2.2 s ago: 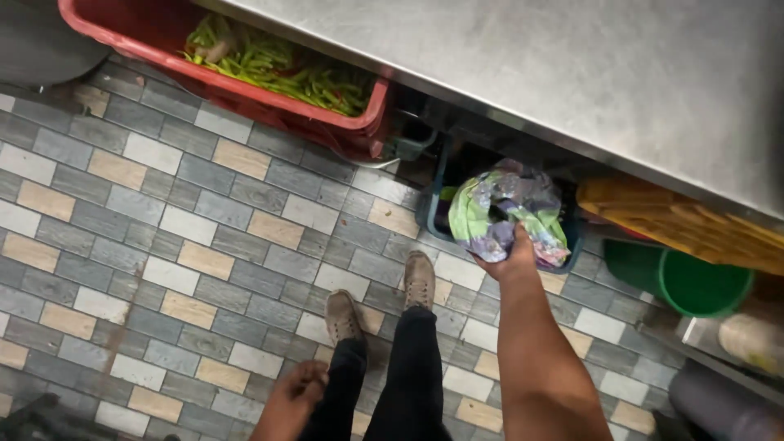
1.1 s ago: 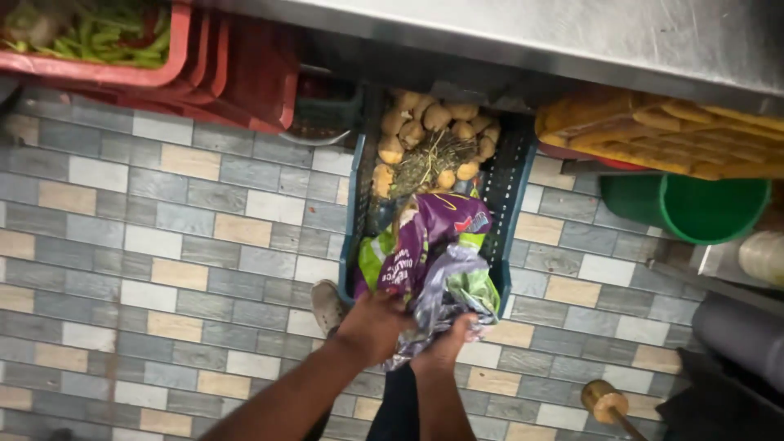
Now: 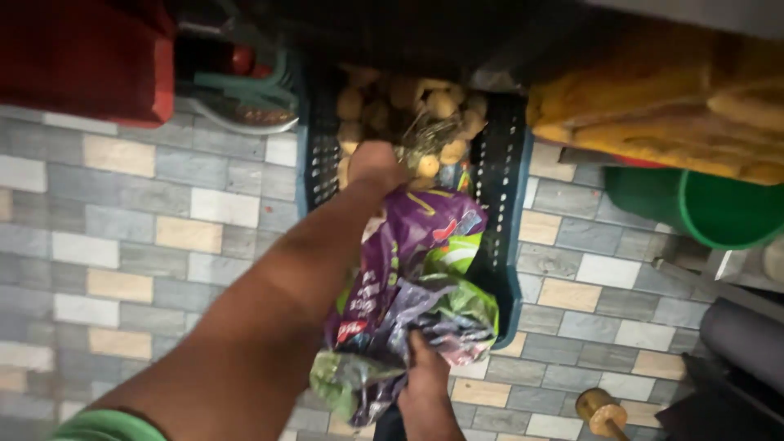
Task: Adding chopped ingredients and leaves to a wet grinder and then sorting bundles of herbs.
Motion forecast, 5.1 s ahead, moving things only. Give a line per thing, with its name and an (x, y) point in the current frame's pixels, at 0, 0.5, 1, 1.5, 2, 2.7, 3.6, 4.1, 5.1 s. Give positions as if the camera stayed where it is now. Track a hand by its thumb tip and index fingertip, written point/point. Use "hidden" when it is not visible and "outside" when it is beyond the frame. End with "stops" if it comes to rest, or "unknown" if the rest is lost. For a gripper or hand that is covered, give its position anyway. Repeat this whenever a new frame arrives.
crumpled purple and green plastic bag: (410, 337) (413, 345) (415, 332) (407, 353) (384, 402) (265, 383) hidden hidden hidden
blue plastic crate of potatoes: (414, 202) (414, 202) (414, 202) (414, 202) (414, 202) (351, 213) outside outside hidden
slim bundle of dark wilted herbs: (423, 137) (356, 189) (383, 173) (374, 177) outside hidden hidden hidden hidden
bundle of leafy green herbs: (443, 129) (383, 161) (397, 149) (394, 175) outside hidden hidden hidden hidden
left hand: (396, 178)/(385, 168) (349, 182)/(368, 154) (388, 149)/(374, 157) (370, 198)/(355, 166) outside/(26, 383) unknown
right hand: (416, 331)/(409, 322) (413, 326)/(415, 312) (415, 325)/(414, 315) (410, 332)/(408, 320) (413, 332)/(406, 317) (397, 242)/(385, 234) (365, 344)/(376, 328) unknown

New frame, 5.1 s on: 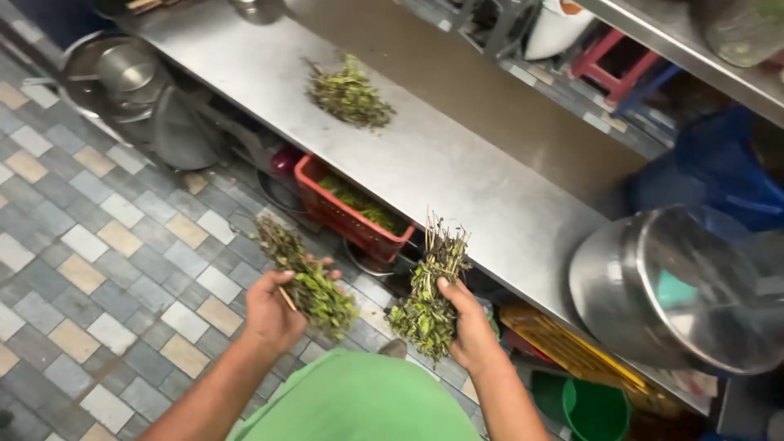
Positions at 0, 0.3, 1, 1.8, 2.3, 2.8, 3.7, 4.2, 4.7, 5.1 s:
slim bundle of dark wilted herbs: (304, 277) (354, 254) (408, 179) (410, 145) (427, 140) (426, 144) (443, 153) (425, 159) (407, 166) (411, 153)
bundle of leafy green herbs: (432, 294) (481, 282) (515, 217) (460, 178) (479, 153) (487, 185) (481, 152) stops
tan straw tie: (287, 295) (339, 267) (370, 199) (401, 131) (428, 129) (437, 132) (452, 140) (431, 134) (410, 128) (413, 124)
left hand: (288, 274)/(312, 260) (343, 245)/(360, 235) (408, 170)/(423, 161) (411, 153)/(406, 130) (426, 153)/(418, 120) (422, 160)/(421, 124) (443, 184)/(438, 151) unknown
right hand: (443, 282)/(429, 272) (497, 274)/(471, 271) (537, 208)/(511, 204) (454, 179)/(450, 183) (464, 159)/(466, 155) (480, 190)/(500, 183) (453, 153)/(456, 151) unknown

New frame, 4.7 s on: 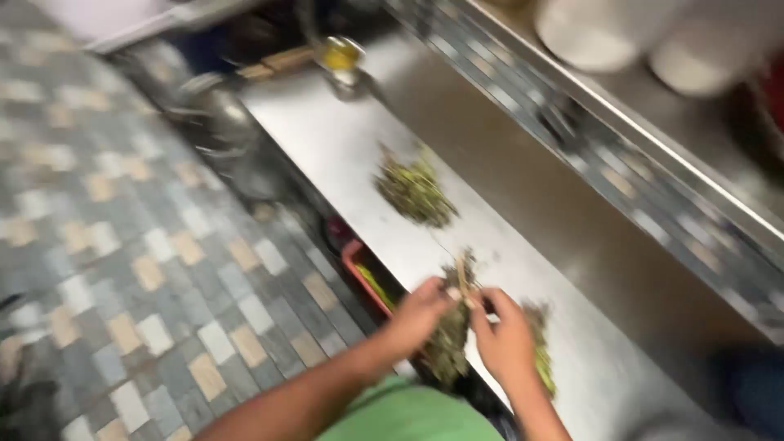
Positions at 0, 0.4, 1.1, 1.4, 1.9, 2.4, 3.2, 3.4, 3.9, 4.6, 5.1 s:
slim bundle of dark wilted herbs: (451, 325) (456, 328) (436, 316) (436, 326) (438, 334) (430, 339) (434, 350) (433, 354) (433, 350) (428, 352) (430, 362)
tan straw tie: (463, 282) (466, 293) (458, 304) (462, 308) hidden hidden hidden hidden hidden hidden (479, 333)
left hand: (456, 298)/(456, 296) (459, 304)/(460, 308) (445, 305)/(443, 288) (447, 311)/(447, 294) (451, 317)/(451, 304) (452, 322)/(454, 308) (465, 335)/(467, 325) (468, 332)/(467, 317) (464, 323)/(462, 313) (462, 322)/(460, 315) (463, 340)/(465, 336)
right hand: (473, 303)/(475, 298) (474, 312)/(478, 307) (475, 317)/(474, 307) (467, 327)/(467, 316) (457, 333)/(467, 314) (466, 338)/(474, 330) (471, 342)/(479, 337) (467, 347)/(472, 331) (462, 341)/(468, 321) (455, 339)/(464, 316) (475, 346)/(492, 345)

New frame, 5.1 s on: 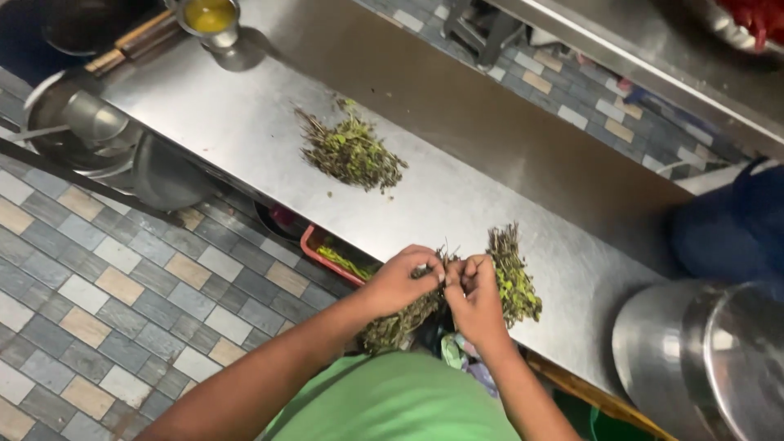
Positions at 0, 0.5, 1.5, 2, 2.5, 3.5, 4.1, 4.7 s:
slim bundle of dark wilted herbs: (410, 312) (415, 309) (456, 271) (466, 262) (468, 259) (452, 239) (473, 238) (471, 241)
tan straw tie: (448, 269) (453, 286) (497, 246) hidden hidden (597, 272) (516, 262) (529, 254)
left hand: (436, 281)/(437, 276) (438, 283)/(439, 276) (468, 280)/(455, 283) (471, 270)/(458, 261) (478, 263)/(478, 259) (461, 248)/(458, 245) (497, 252)/(490, 228) (491, 254)/(483, 232)
right hand: (448, 282)/(464, 276) (450, 294)/(456, 283) (492, 257)/(506, 251) (500, 251)/(501, 241) (517, 247)/(523, 256) (614, 262)/(605, 269) (522, 244)/(526, 256) (536, 249)/(545, 243)

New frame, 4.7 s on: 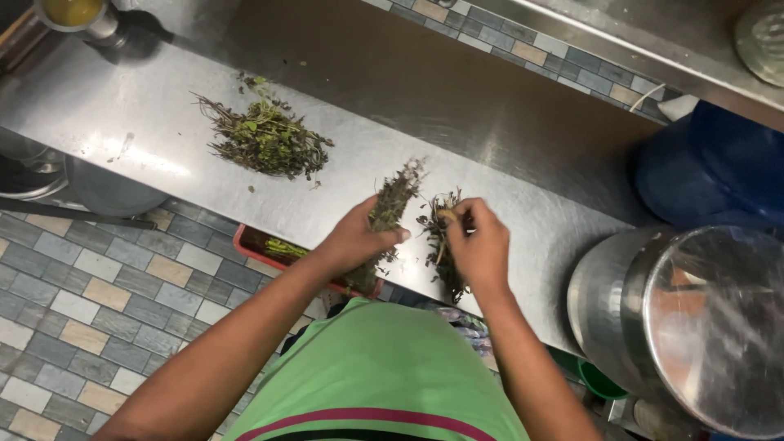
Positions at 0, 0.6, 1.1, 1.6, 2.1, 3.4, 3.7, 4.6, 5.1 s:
slim bundle of dark wilted herbs: (385, 223) (356, 218) (394, 215) (410, 217) (408, 205) (408, 204) (405, 211) (409, 220) (404, 222)
tan straw tie: (445, 227) (550, 203) stops
left hand: (404, 235)/(399, 209) (371, 211)/(362, 201) (404, 208)/(383, 195) (393, 217)/(389, 208) (400, 215)/(395, 201) (391, 209)/(392, 195) (396, 222)/(394, 205) (380, 220)/(378, 209) (366, 216)/(367, 208)
right hand: (456, 217)/(464, 210) (499, 236)/(508, 221) (462, 242)/(472, 227) (450, 235)/(451, 224) (419, 219)/(416, 209) (435, 215)/(438, 205) (421, 208)/(428, 207) (436, 213)/(439, 212) (432, 226)/(442, 213)

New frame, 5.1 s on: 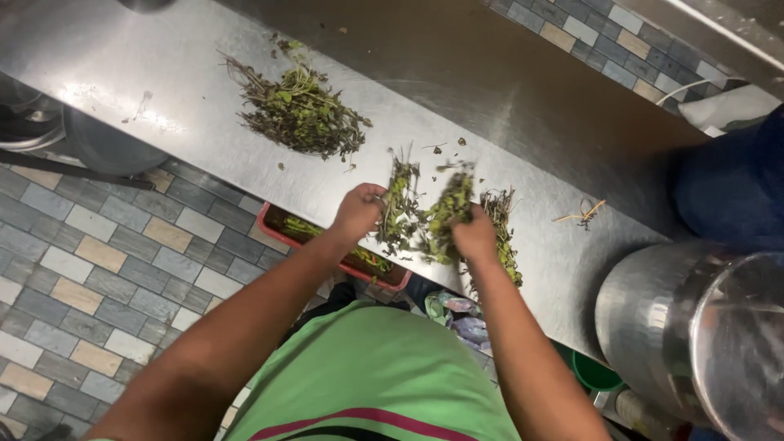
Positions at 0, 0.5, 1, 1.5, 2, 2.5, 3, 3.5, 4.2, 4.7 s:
slim bundle of dark wilted herbs: (423, 214) (402, 210) (407, 208) (419, 212) (425, 212) (423, 216) (431, 220) (433, 212) stops
left hand: (384, 204)/(385, 196) (386, 209)/(390, 204) (390, 209)/(388, 201) (401, 199)/(406, 195) (404, 201)/(403, 192) (407, 224)/(403, 198) (375, 208)/(379, 194) (364, 193)/(344, 164) (392, 172)/(388, 160) (409, 137)/(400, 132)
right hand: (452, 221)/(462, 207) (434, 207)/(444, 191) (420, 203)/(418, 205) (439, 209)/(436, 196) (445, 211)/(441, 199) (428, 215)/(444, 207) (454, 214)/(462, 204) (437, 216)/(452, 196) (464, 243)/(470, 235) (543, 243)/(545, 238)

